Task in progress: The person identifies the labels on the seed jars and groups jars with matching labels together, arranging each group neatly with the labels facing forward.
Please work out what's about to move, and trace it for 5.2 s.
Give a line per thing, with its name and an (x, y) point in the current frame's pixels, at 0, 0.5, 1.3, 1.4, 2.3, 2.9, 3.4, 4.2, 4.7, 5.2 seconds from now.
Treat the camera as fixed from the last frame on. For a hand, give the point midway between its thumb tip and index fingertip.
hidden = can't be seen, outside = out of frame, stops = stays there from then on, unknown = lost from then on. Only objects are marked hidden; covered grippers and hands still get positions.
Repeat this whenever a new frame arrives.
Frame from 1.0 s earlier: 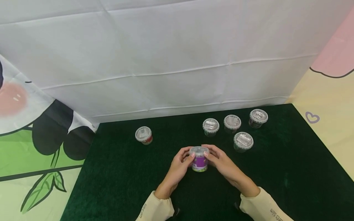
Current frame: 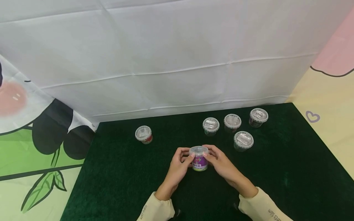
seed jar with purple label: (199, 158) (199, 159) (194, 159) (193, 157) (181, 138) (179, 132) stops
left hand: (188, 150) (189, 151) (185, 150) (184, 149) (172, 133) (171, 129) (172, 130) (170, 130) (171, 131) (184, 133)
right hand: (198, 149) (198, 149) (193, 149) (192, 148) (180, 132) (178, 128) (178, 128) (180, 128) (188, 128) (203, 130)

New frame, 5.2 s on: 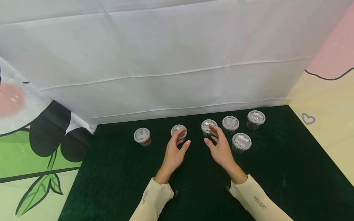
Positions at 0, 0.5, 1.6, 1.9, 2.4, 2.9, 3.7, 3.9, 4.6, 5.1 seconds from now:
seed jar with teal label: (209, 128) (209, 128) (209, 129) (209, 129) (209, 129) (208, 134) (203, 147) (202, 149) (198, 156) (197, 156)
left hand: (183, 134) (193, 134) (198, 128) (199, 128) (199, 131) (195, 135) (192, 143) (191, 144) (190, 148) (189, 149)
right hand: (202, 132) (209, 133) (209, 129) (208, 128) (208, 128) (206, 132) (202, 142) (201, 144) (197, 148) (197, 149)

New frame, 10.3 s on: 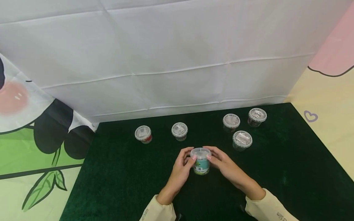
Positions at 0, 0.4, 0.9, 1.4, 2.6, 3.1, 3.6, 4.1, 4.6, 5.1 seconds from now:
seed jar with teal label: (201, 160) (200, 160) (200, 160) (199, 161) (188, 160) (177, 161) (164, 164) (154, 166) (147, 165) (141, 165)
left hand: (190, 151) (189, 151) (190, 152) (188, 152) (179, 153) (167, 153) (153, 156) (144, 158) (137, 158) (132, 160)
right hand: (200, 150) (200, 149) (198, 150) (198, 150) (187, 151) (176, 152) (162, 155) (152, 158) (146, 159) (140, 160)

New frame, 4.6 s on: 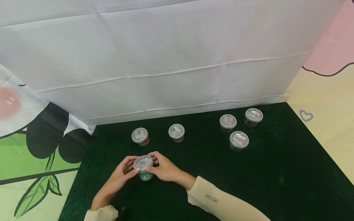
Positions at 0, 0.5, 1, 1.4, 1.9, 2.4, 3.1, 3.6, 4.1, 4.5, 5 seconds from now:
seed jar with teal label: (144, 167) (138, 167) (136, 168) stops
left hand: (135, 160) (129, 162) (127, 164) (126, 166) (126, 162) (128, 158) (152, 161) (170, 162) (181, 159) (188, 156) (195, 153)
right hand: (143, 161) (137, 163) (134, 164) (134, 165) (135, 163) (148, 152) (168, 146) (185, 143) (199, 141) (209, 139) (224, 136)

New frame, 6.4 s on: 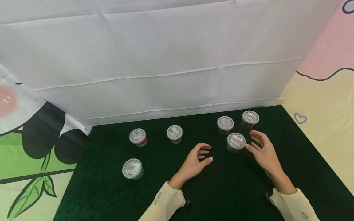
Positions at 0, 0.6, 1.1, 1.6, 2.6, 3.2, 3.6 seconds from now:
seed jar with green-teal label: (236, 142) (236, 142) (236, 142) (236, 142) (236, 143) (230, 144) (223, 147)
left hand: (206, 150) (212, 147) (219, 146) (223, 144) (226, 145) (219, 145) (210, 143)
right hand: (243, 136) (242, 141) (239, 140) (236, 141) (233, 141) (228, 142) (221, 144)

